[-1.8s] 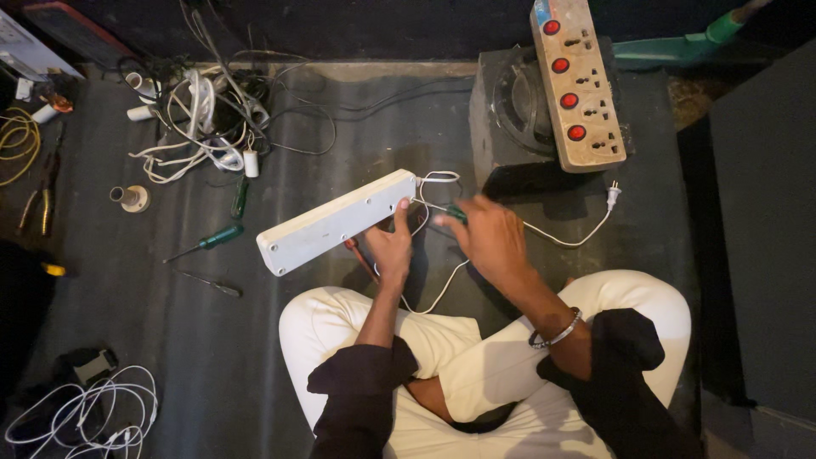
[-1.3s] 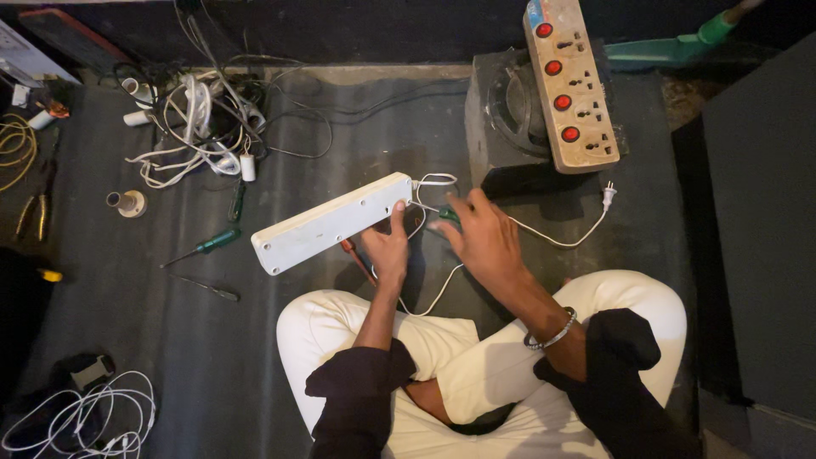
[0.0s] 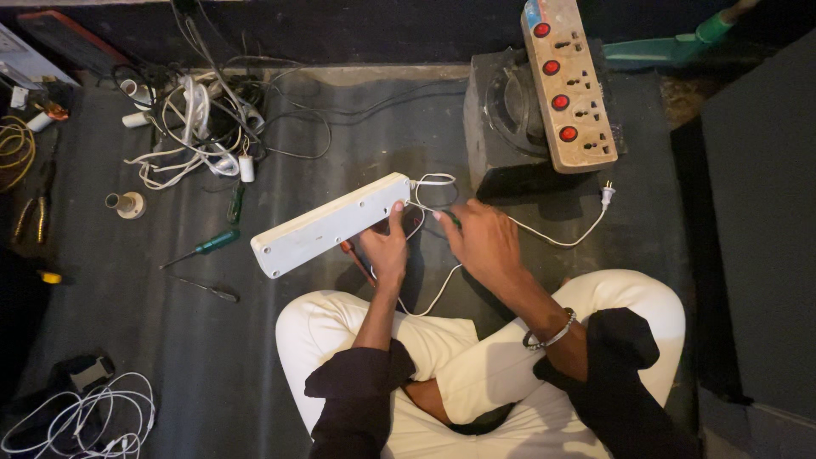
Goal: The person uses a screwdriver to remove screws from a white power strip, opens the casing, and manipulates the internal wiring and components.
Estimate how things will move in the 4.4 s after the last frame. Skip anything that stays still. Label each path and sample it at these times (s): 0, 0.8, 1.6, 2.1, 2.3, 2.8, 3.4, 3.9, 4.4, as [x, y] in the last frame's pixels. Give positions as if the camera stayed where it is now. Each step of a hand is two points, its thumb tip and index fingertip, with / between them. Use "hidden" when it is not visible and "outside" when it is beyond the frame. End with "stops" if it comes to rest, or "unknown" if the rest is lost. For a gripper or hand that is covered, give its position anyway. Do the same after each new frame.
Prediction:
white power strip: [331, 226] [335, 223] [440, 244] [447, 230] [450, 231] [373, 215] [322, 204] [335, 201] [336, 202]
green-handled screwdriver: [446, 214] [449, 214] [457, 217] [460, 207] [459, 207] [477, 213] [455, 205] [455, 216] [455, 212]
left hand: [398, 205]/[389, 200] [401, 206]/[389, 203] [408, 210]/[405, 193] [398, 205]/[380, 179] [409, 212]/[404, 180] [402, 207]/[397, 201] [365, 200]/[365, 195] [376, 200]/[385, 199] [379, 200]/[390, 199]
right hand: [438, 218]/[452, 216] [446, 223]/[452, 209] [431, 226]/[437, 208] [442, 211]/[440, 194] [444, 211]/[438, 204] [469, 188]/[453, 193] [450, 218]/[444, 192] [449, 222]/[448, 201] [447, 219]/[444, 196]

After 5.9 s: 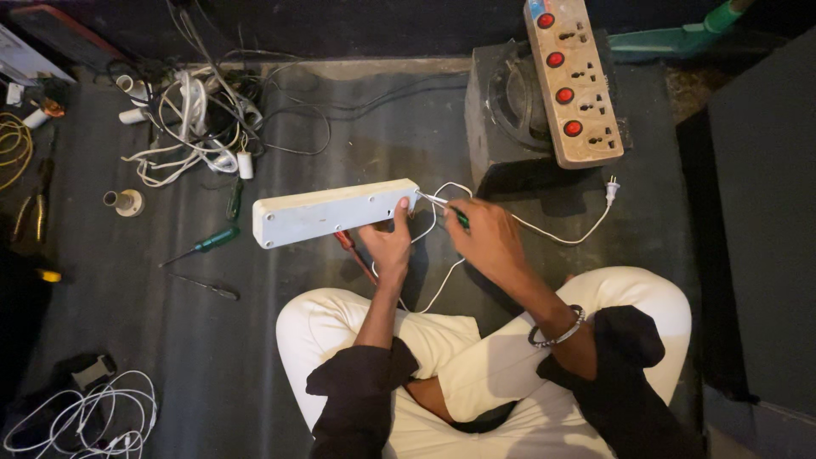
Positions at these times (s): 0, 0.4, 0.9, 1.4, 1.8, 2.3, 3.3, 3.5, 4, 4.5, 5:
right hand: [447, 212]/[450, 205] [440, 214]/[459, 206] [442, 220]/[453, 197] [442, 221]/[449, 194] [443, 215]/[451, 203] [447, 208]/[455, 201] [441, 219]/[456, 194] [446, 209]/[456, 201] [444, 215]/[456, 204] [450, 214]/[462, 187] [450, 213]/[456, 188]

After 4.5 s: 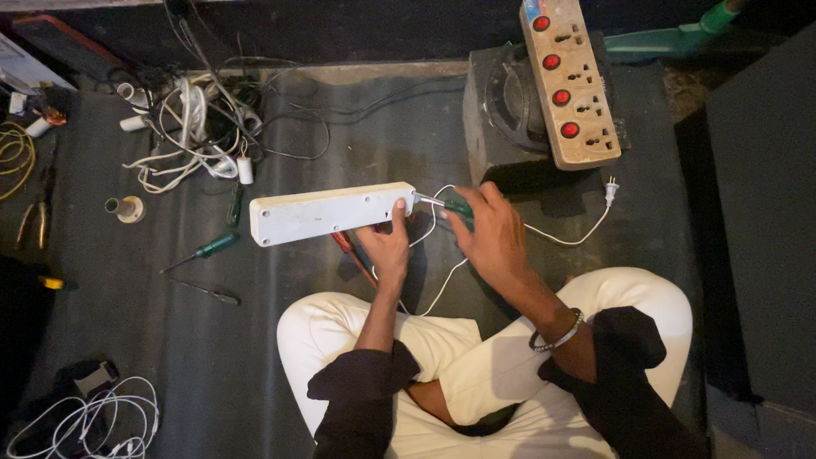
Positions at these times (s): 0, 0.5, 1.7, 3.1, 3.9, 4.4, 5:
white power strip: [331, 214] [333, 215] [334, 215] [400, 252] [357, 218] [373, 220] [382, 219]
left hand: [401, 204]/[379, 199] [400, 204]/[378, 200] [396, 205]/[377, 199] [413, 210]/[403, 209] [423, 210]/[392, 181] [438, 228]/[402, 181] [430, 230]/[414, 188]
right hand: [447, 217]/[458, 190] [447, 216]/[452, 191] [462, 211]/[465, 196] [457, 205]/[454, 191] [440, 228]/[448, 186] [444, 228]/[442, 182] [441, 230]/[445, 188]

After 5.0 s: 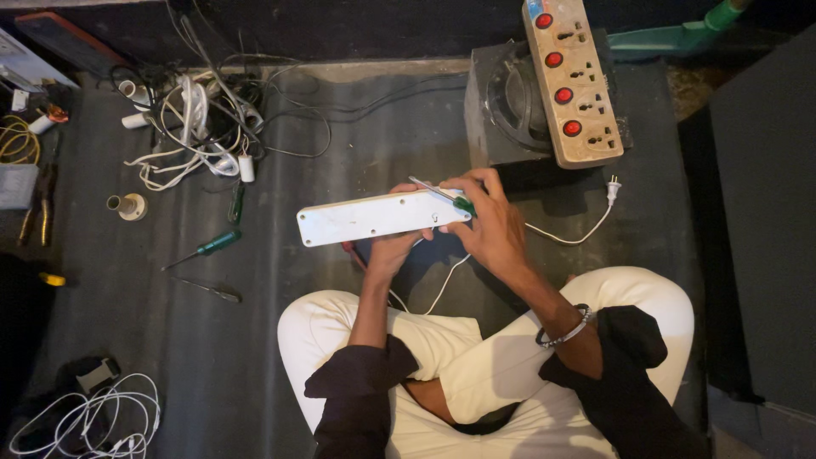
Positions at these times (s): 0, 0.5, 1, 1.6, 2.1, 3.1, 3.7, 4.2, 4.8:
white power strip: [384, 217] [385, 215] [404, 208] [406, 197] [406, 197] [408, 195] [406, 195] [394, 200] [401, 206]
green-handled screwdriver: [450, 199] [460, 194] [447, 213] [448, 211] [445, 211] [437, 226] [443, 203] [453, 187] [462, 190]
left hand: [433, 228]/[416, 186] [433, 224]/[414, 180] [437, 227]/[415, 179] [424, 212]/[399, 181] [417, 208]/[403, 184] [371, 199]/[391, 178] [369, 205]/[392, 188] [383, 214]/[382, 194] [401, 217]/[396, 184]
right hand: [443, 228]/[447, 186] [447, 230]/[452, 183] [449, 228]/[444, 192] [446, 233]/[448, 190] [442, 221]/[441, 198] [434, 233]/[429, 216] [438, 213]/[451, 186] [462, 191]/[482, 150] [468, 185]/[492, 161]

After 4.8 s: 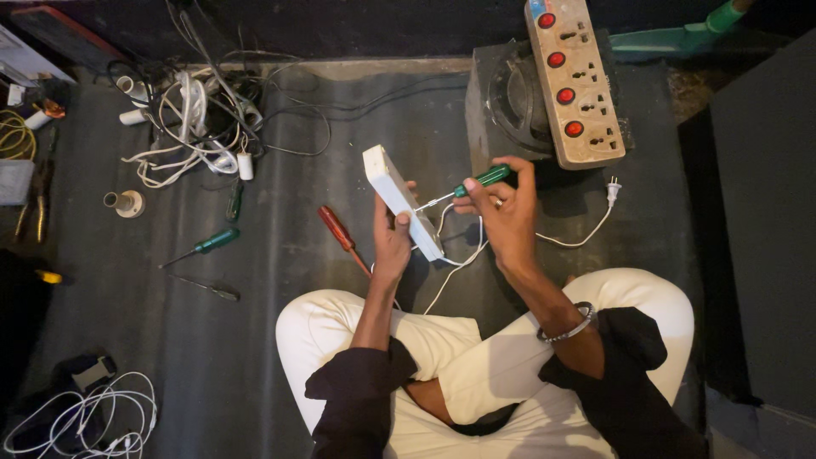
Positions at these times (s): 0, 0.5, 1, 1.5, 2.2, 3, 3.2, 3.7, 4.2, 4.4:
green-handled screwdriver: [464, 189] [461, 192] [454, 188] [456, 194] [455, 194] stops
left hand: [403, 215]/[397, 182] [406, 216]/[391, 192] [404, 212]/[381, 195] [415, 213]/[386, 198] [410, 211]/[386, 198] [382, 220]/[380, 194] [389, 219]/[380, 192] [388, 215]/[379, 191] stops
right hand: [470, 184]/[495, 160] [471, 180]/[481, 163] [464, 185]/[484, 158] [472, 183]/[487, 174] [475, 183]/[484, 169] [476, 184]/[490, 166] [477, 180]/[487, 171] stops

